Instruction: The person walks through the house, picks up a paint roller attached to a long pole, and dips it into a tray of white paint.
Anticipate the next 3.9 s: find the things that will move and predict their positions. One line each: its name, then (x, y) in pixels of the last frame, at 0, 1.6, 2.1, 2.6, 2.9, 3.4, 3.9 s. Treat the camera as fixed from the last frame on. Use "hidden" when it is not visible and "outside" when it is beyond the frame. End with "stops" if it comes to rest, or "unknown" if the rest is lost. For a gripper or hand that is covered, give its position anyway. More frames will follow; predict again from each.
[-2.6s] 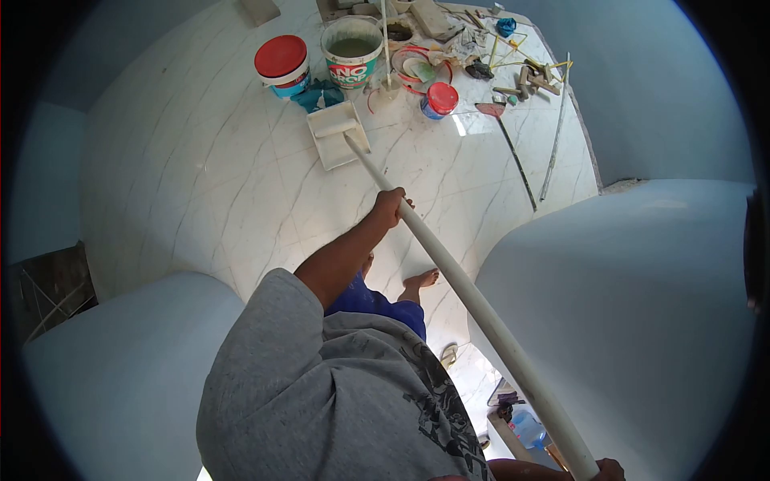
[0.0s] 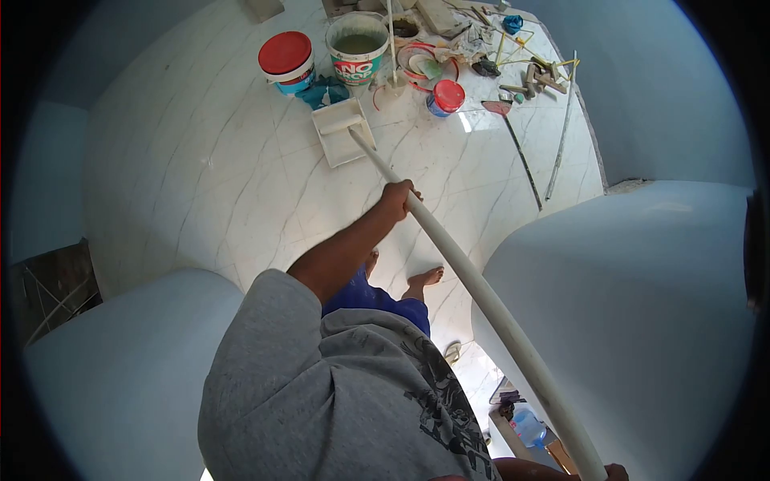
paint roller on long white pole: (462, 268) hidden (463, 294) (465, 294) (475, 313) (477, 312) (459, 274)

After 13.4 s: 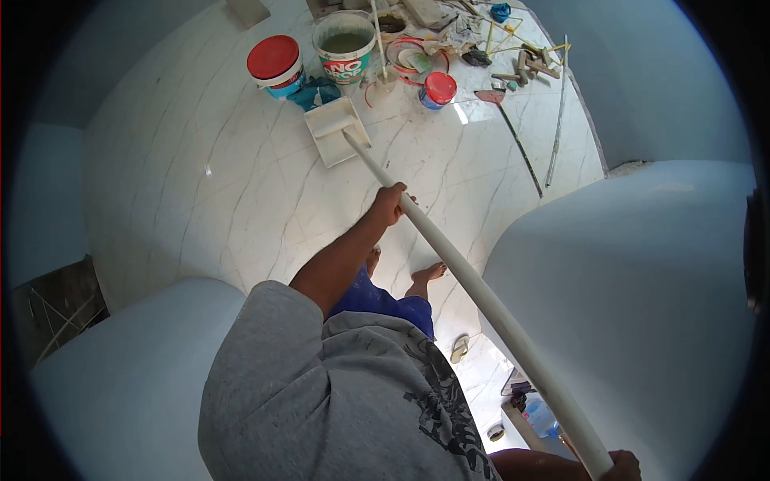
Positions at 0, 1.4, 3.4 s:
paint roller on long white pole: (460, 267) hidden (486, 290)

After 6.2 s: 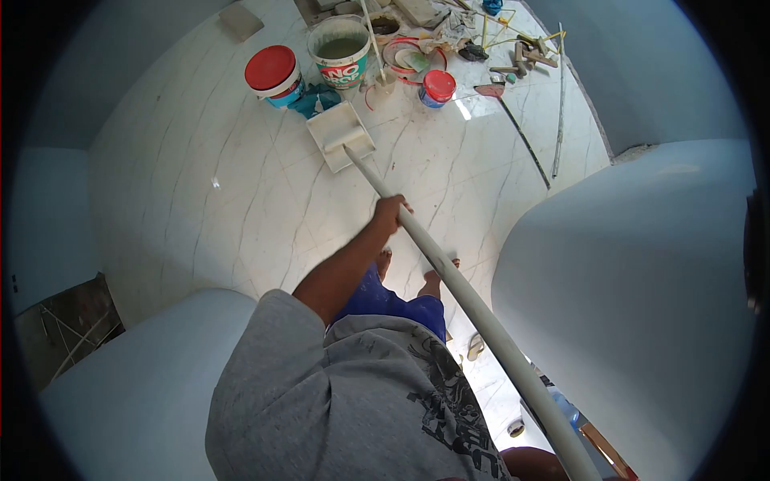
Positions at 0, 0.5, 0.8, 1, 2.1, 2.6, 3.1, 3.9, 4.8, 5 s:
paint roller on long white pole: hidden hidden (437, 284) (445, 315) (448, 348) (418, 300) (405, 302) (425, 344) (434, 324) (432, 301)

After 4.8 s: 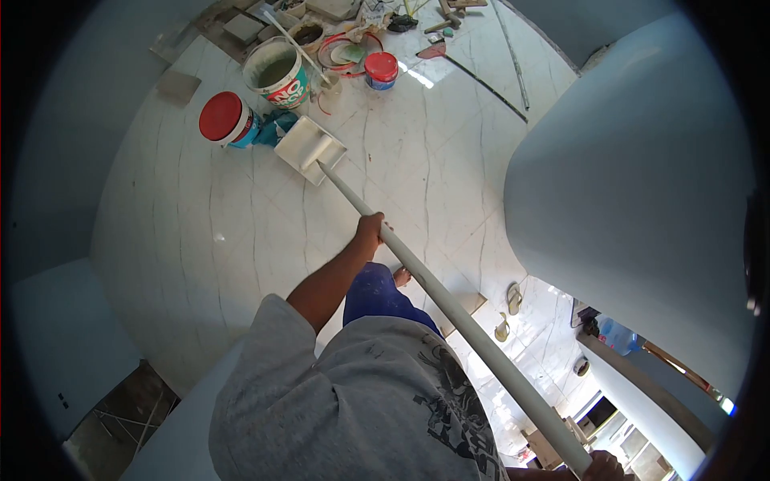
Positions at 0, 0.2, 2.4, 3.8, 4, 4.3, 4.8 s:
paint roller on long white pole: (436, 291) (423, 270) hidden (401, 239) (394, 242) (416, 258) (418, 259)

